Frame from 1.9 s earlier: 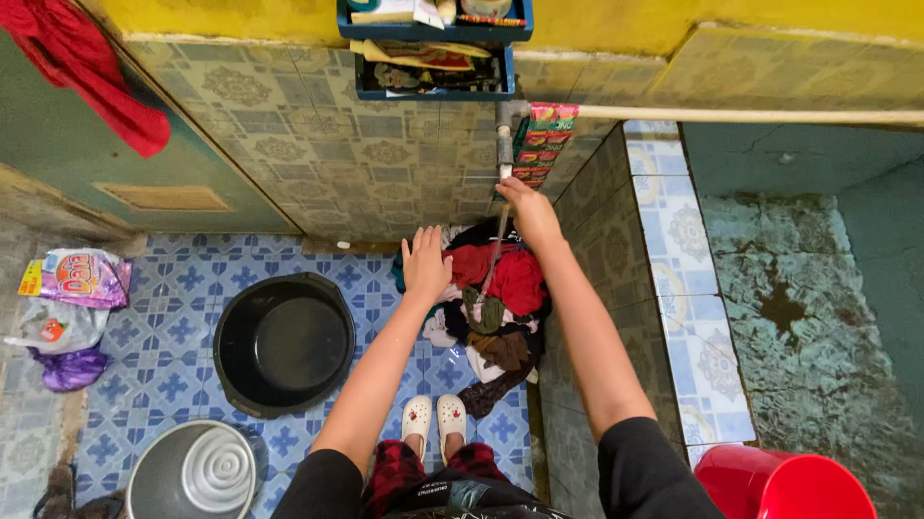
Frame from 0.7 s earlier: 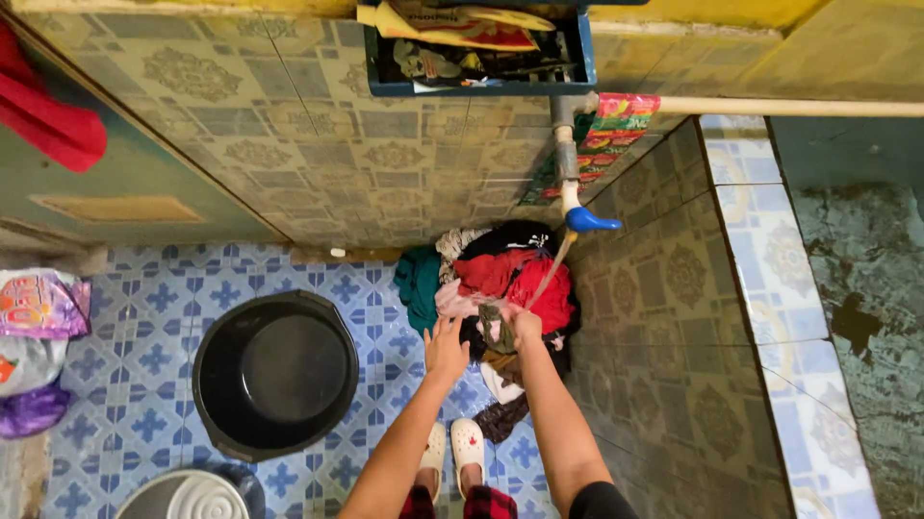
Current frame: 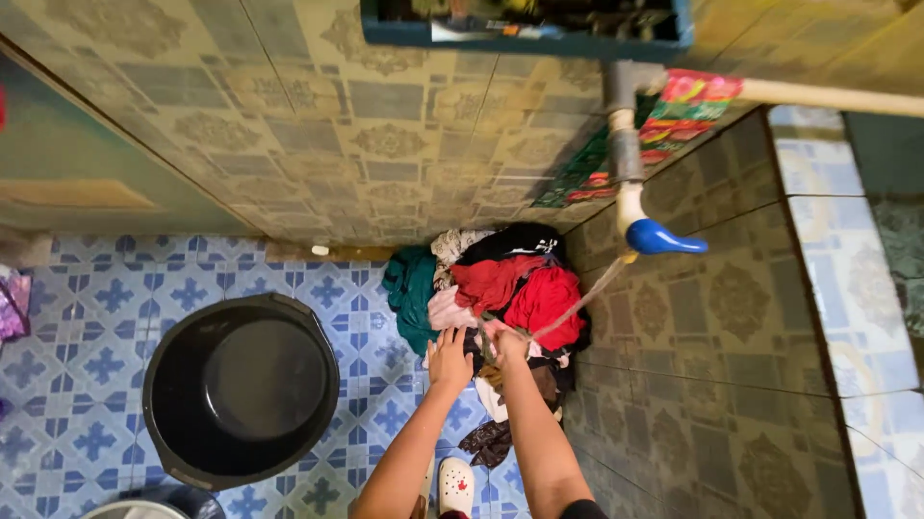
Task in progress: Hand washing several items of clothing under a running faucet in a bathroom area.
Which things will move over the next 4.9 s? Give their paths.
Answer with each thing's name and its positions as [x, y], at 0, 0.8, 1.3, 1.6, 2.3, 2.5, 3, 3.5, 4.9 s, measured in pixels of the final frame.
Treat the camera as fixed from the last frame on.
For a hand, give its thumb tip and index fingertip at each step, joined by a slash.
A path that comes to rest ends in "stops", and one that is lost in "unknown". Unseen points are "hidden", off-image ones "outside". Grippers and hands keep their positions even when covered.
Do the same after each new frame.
dull red garment: [492, 281] [501, 278] [502, 279] [501, 301] [580, 329] [581, 319] [591, 318] [564, 319] [569, 334]
left hand: [471, 355]/[463, 323] [461, 356]/[454, 328] [462, 364]/[449, 336] [472, 360]/[452, 322] [487, 307]/[487, 289] [492, 281]/[491, 266] [530, 270]/[532, 254] [457, 277]/[453, 268] [542, 285]/[546, 292]
right hand: [498, 328]/[492, 319] [478, 317]/[485, 297] [477, 320]/[492, 317] [486, 336]/[482, 329] [604, 290]/[596, 283] [595, 288]/[587, 282] [546, 278]/[548, 270] [635, 266]/[626, 264] [541, 271]/[536, 273]

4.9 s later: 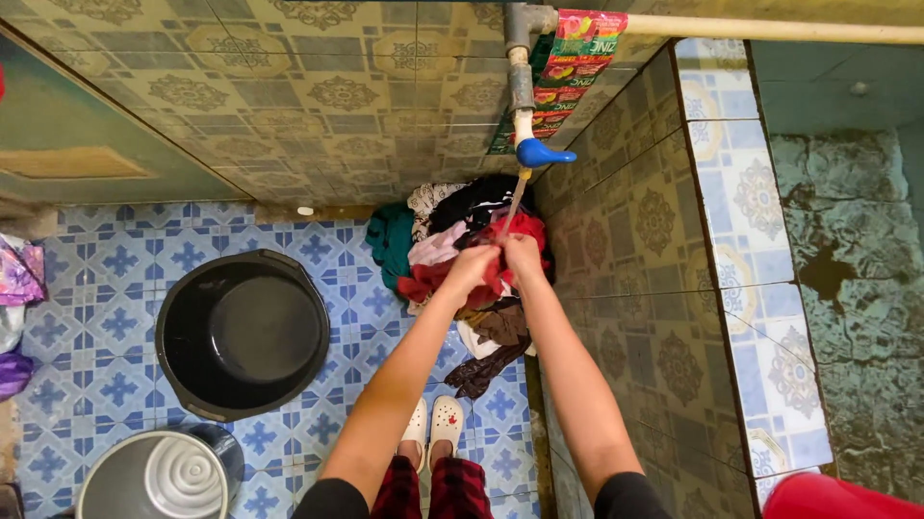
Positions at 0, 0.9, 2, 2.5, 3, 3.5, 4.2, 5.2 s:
dull red garment: [484, 274] [488, 277] [461, 275] [474, 273] [484, 262] [479, 261] [497, 253] [492, 263]
left hand: [496, 247]/[501, 253] [483, 276]/[498, 260] [457, 263]/[470, 259] [467, 253]/[465, 252] [437, 242]/[442, 238] [482, 255]/[485, 246] [453, 257]/[456, 236] [484, 190]/[479, 206]
right hand: [498, 235]/[495, 238] [506, 243]/[491, 241] [482, 257]/[479, 243] [483, 251]/[489, 249] [543, 228]/[547, 232] [477, 262]/[477, 249] [545, 224]/[535, 234] [467, 279]/[494, 253]

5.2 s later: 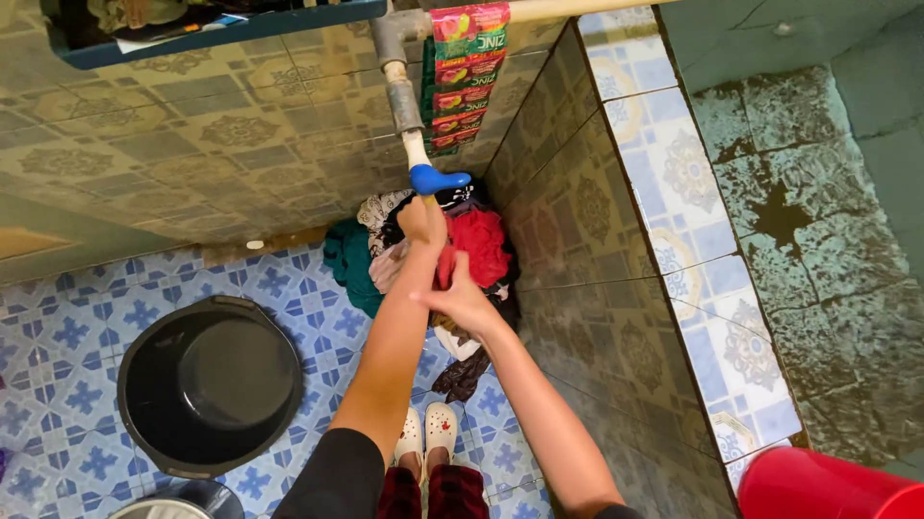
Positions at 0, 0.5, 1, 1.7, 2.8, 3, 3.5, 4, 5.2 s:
dull red garment: [446, 265] [438, 278] [441, 262] [441, 259] [463, 256] [458, 269] [447, 259] [414, 264] [430, 245]
left hand: [428, 190]/[429, 206] [416, 209]/[416, 213] [433, 231]/[425, 237] [385, 247]/[383, 250] [443, 227]/[463, 236] [458, 234]/[477, 243] [427, 192]/[454, 210] [453, 273]/[454, 268] [449, 261]/[441, 263]
right hand: [415, 290]/[441, 257] [388, 295]/[427, 265] [431, 228]/[444, 233] [505, 227]/[505, 228] [471, 237]/[458, 246] [466, 224]/[451, 228] [455, 271]/[440, 252] [434, 233]/[441, 238] [444, 234]/[464, 250]

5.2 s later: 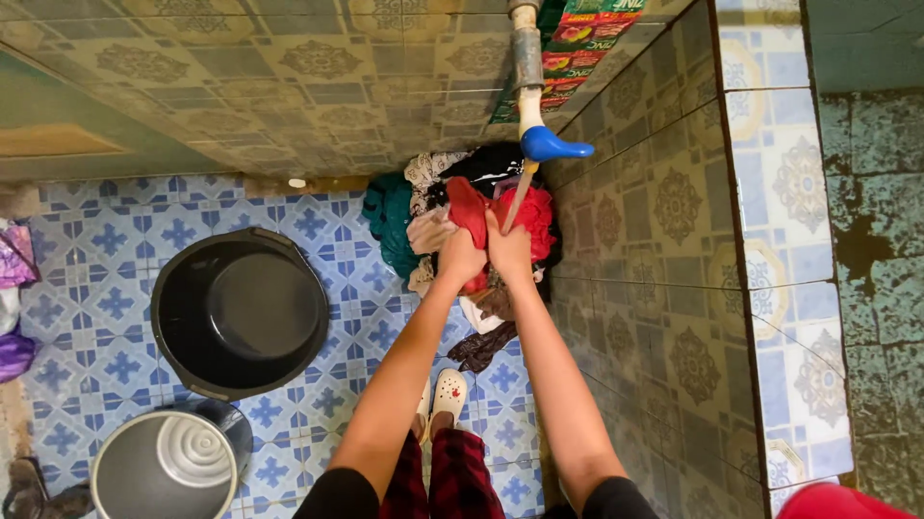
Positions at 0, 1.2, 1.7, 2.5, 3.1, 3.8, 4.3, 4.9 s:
dull red garment: [469, 223] [464, 252] [452, 246] [446, 252] [436, 259] [418, 242] [356, 303] [298, 313]
left hand: [487, 243]/[478, 244] [442, 211]/[446, 203] [410, 203]/[444, 200] [450, 215]/[432, 212] [417, 223]/[426, 216] [399, 218]/[395, 226] [343, 331]/[317, 300] [278, 359]/[216, 349]
right hand: [486, 214]/[501, 233] [466, 254]/[458, 253] [463, 240]/[441, 243] [431, 279]/[438, 225] [437, 257]/[420, 261] [391, 270]/[412, 254] [357, 317]/[328, 289] [300, 338]/[249, 310]

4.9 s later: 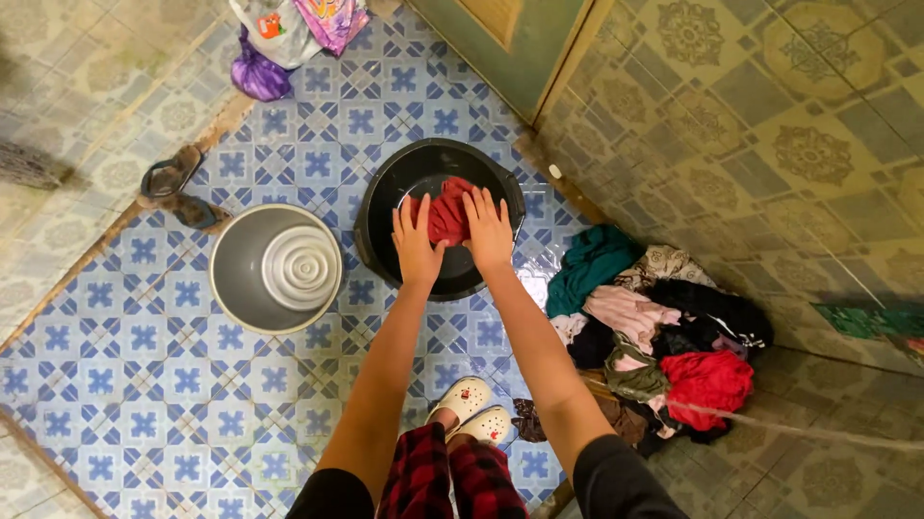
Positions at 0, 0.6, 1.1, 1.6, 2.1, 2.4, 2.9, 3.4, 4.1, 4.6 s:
dull red garment: [446, 215] [449, 190] stops
bright red garment: [706, 386] [706, 386] [706, 386] [706, 386] [708, 368] [769, 386] [750, 373] [802, 420] [727, 394] [735, 380]
left hand: [447, 244]/[430, 196] [519, 252]/[526, 217] [601, 324]/[623, 298] [605, 322]/[631, 301] [591, 315]/[611, 295] [612, 337]/[635, 307] [658, 333]/[670, 328] [729, 325]/[742, 316] [658, 330]/[649, 328] [660, 345]/[660, 328]
right hand: [467, 244]/[467, 192] [529, 252]/[541, 220] [607, 332]/[632, 320] [628, 348]/[637, 336] [635, 347]/[640, 346] [645, 360]/[666, 351] [652, 357]/[667, 347] [641, 364]/[650, 356] [665, 343]/[664, 336] [660, 342]/[655, 345]

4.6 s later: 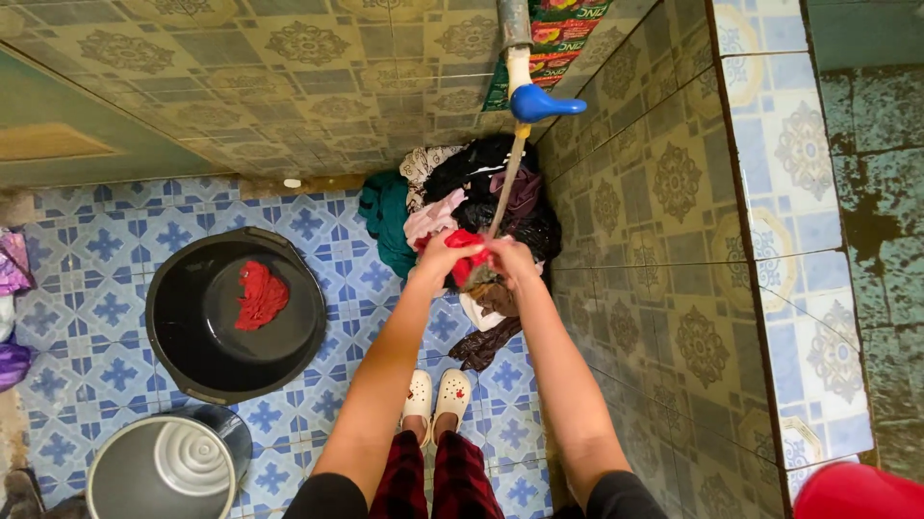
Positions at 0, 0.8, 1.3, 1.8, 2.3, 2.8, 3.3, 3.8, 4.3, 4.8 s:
bright red garment: [465, 254] [477, 264] [462, 269] [473, 251] [475, 252] [481, 269] [477, 247] [473, 245] [487, 257] [476, 270]
left hand: [478, 247]/[469, 236] [449, 264]/[440, 237] [436, 250]/[434, 249] [408, 248]/[408, 258] [413, 229]/[408, 226] [486, 226]/[489, 233] [466, 233]/[475, 234] [483, 234]/[486, 232] [479, 246]/[474, 246] [467, 220]/[475, 230]
right hand: [488, 241]/[490, 245] [504, 236]/[500, 236] [484, 263]/[479, 258] [542, 233]/[537, 225] [554, 236]/[542, 236] [497, 250]/[500, 227] [495, 235]/[494, 225] [507, 232]/[490, 243] [479, 242]/[487, 241] [489, 289]/[488, 276]

